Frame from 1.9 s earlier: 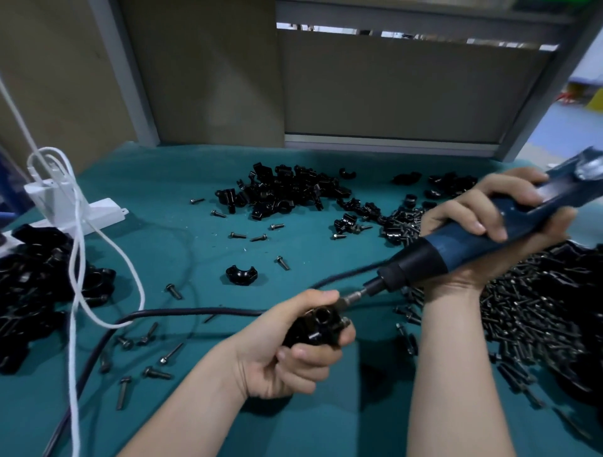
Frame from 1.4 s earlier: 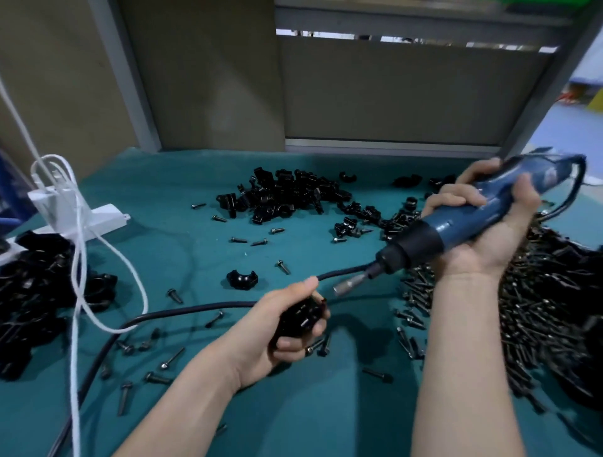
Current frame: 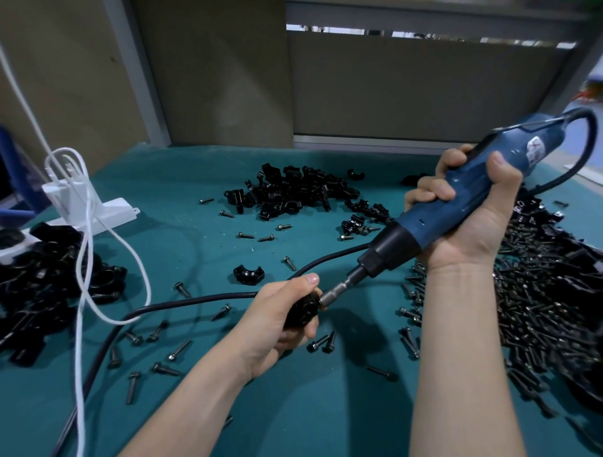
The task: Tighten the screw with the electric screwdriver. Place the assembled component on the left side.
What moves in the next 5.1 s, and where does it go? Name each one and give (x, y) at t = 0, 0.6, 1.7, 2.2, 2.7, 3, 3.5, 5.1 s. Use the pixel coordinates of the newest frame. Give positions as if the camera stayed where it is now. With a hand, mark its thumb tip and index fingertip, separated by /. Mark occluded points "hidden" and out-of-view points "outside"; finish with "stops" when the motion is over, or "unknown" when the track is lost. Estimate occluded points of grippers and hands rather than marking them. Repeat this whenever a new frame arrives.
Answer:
blue electric screwdriver: (452, 203) (442, 199) (445, 204) hidden hidden hidden (367, 269) (356, 277)
black plastic clamp assembly: (301, 311) (299, 312) (302, 316) hidden hidden hidden (49, 278) hidden
left hand: (317, 281)/(316, 303) (312, 279)/(313, 307) (333, 296)/(329, 330) unknown
right hand: (498, 159)/(464, 149) (483, 154)/(451, 144) (493, 152)/(459, 134) unknown

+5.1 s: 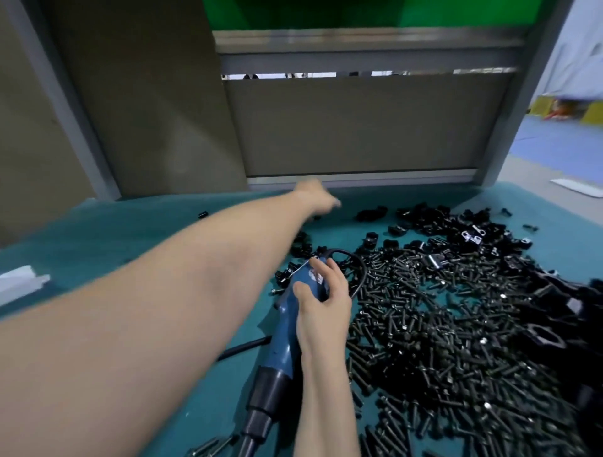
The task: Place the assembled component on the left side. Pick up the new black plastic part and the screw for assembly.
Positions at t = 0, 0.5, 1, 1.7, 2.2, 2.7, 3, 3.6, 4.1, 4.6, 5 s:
black plastic clamp body: (371, 214) (375, 213) (324, 206) (216, 259) (299, 238) hidden hidden hidden hidden (180, 443) (158, 441)
black plastic clamp cap: hidden hidden hidden hidden hidden hidden hidden hidden hidden (209, 437) (174, 399)
left hand: (333, 201)/(325, 197) (362, 220)/(363, 212) (338, 191)/(338, 194) (245, 230)/(243, 228) (301, 225)/(318, 227) (370, 204)/(378, 189) (448, 222)/(436, 207) (439, 224)/(425, 213) (375, 220)/(368, 200) (170, 454)/(190, 391) outside/(150, 424)

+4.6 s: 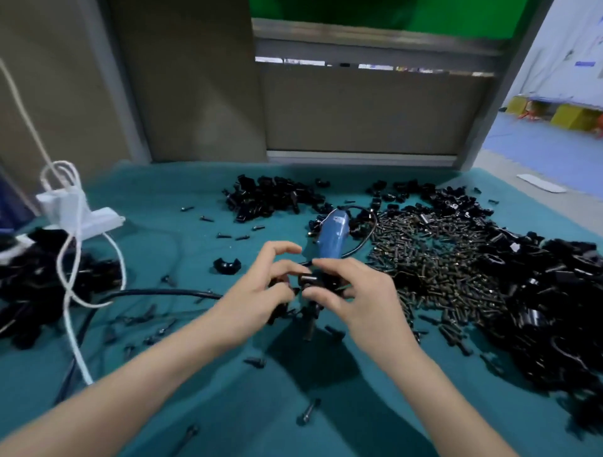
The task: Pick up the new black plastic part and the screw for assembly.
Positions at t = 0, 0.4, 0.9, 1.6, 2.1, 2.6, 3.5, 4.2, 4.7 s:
black plastic clamp body: (292, 290) (271, 294) (266, 306) (276, 306) (281, 309) (284, 311) (278, 311) (278, 312) (270, 313)
black plastic clamp cap: (316, 281) (285, 269) (273, 294) (278, 299) (283, 301) (287, 303) (285, 301) (285, 303) (275, 304)
left hand: (293, 290)/(303, 258) (270, 308)/(282, 274) (279, 317)/(265, 302) (283, 323)/(281, 292) (278, 327)/(282, 289) (280, 330)/(286, 299) (280, 328)/(284, 302) (280, 325)/(278, 302) (282, 322)/(282, 299)
right hand: (300, 292)/(307, 264) (285, 279)/(286, 264) (265, 305)/(272, 288) (284, 309)/(266, 275) (283, 316)/(282, 292) (290, 320)/(289, 291) (466, 280)/(467, 277) (469, 280)/(467, 282) (270, 299)/(271, 290)

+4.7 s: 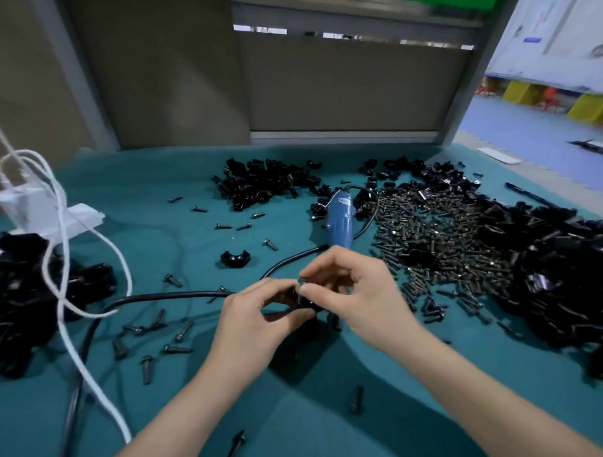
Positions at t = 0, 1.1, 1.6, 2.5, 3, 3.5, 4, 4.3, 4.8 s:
black plastic clamp body: (298, 305) (299, 302) (306, 303) stops
black plastic clamp cap: (301, 296) (300, 294) (312, 294) stops
dark metal screw: (301, 285) (296, 295) stops
dark metal screw: hidden hidden hidden hidden hidden hidden (327, 273) (331, 284) (327, 287)
right hand: (300, 291)/(304, 282) (304, 295)/(313, 294) (448, 264)/(442, 267) (446, 249)/(437, 248) (440, 258)/(434, 252) (451, 250)/(434, 244) (324, 280)/(329, 271) (326, 282)/(331, 282) (325, 286)/(324, 280)

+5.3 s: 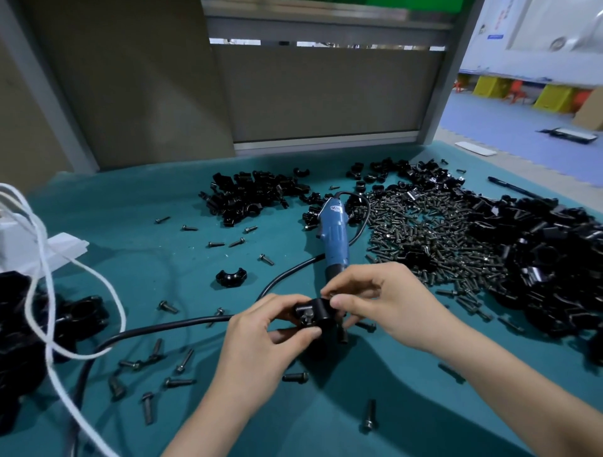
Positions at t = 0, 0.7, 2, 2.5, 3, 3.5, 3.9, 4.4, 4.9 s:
black plastic clamp body: (316, 318) (318, 322) (305, 308) (305, 306) (308, 309) (304, 308) (302, 315) (303, 307) (302, 307)
black plastic clamp cap: (319, 310) (323, 314) (308, 300) (308, 298) (312, 300) (305, 299) (302, 299) stops
dark metal screw: (306, 317) (311, 320) (297, 309) (296, 306) (305, 309) (301, 309) hidden hidden hidden
left hand: (317, 332)/(317, 307) (319, 337)/(323, 306) (307, 325)/(304, 288) (302, 319)/(300, 291) (310, 327)/(309, 288) (310, 320)/(312, 291) (310, 322)/(309, 291) (306, 321)/(307, 295) (309, 320)/(295, 274)
right hand: (330, 302)/(325, 299) (333, 309)/(340, 308) (308, 279)/(312, 296) (307, 274)/(319, 294) (313, 276)/(330, 288) (306, 300)/(304, 292) (314, 311)/(291, 301) (311, 298)/(297, 286) (311, 298)/(298, 286)

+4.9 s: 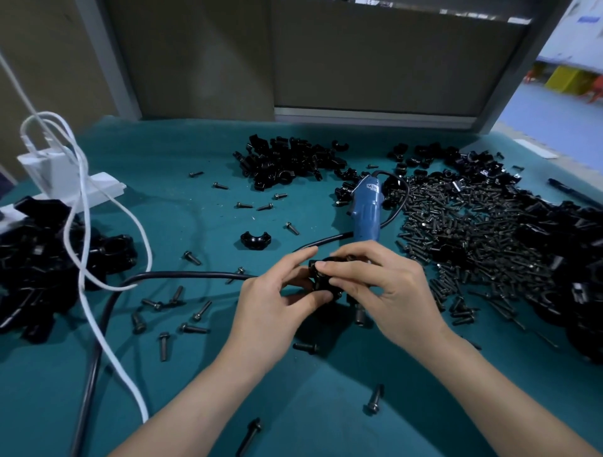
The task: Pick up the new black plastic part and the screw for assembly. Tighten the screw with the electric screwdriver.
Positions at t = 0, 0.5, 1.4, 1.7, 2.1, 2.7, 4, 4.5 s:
blue electric screwdriver: (366, 229) (366, 229) (366, 229) (366, 229) (366, 229) (366, 232) (406, 105) (394, 101)
black plastic clamp body: (324, 281) (322, 280) (327, 280) (324, 284) (323, 286) (317, 287) (286, 269) (286, 267)
black plastic clamp cap: (320, 272) (320, 273) (332, 272) (328, 276) (328, 279) (324, 276) (291, 260) (290, 257)
left hand: (329, 295)/(322, 246) (330, 296)/(331, 262) (325, 294)/(327, 261) (326, 302)/(332, 267) (330, 302)/(336, 262) (330, 293)/(332, 270) (304, 277)/(293, 241) (302, 276)/(292, 242)
right hand: (335, 273)/(323, 258) (337, 276)/(319, 262) (335, 285)/(335, 258) (333, 290)/(329, 263) (332, 295)/(343, 268) (345, 229)/(371, 221) (403, 34)/(396, 46) (378, 39)/(370, 51)

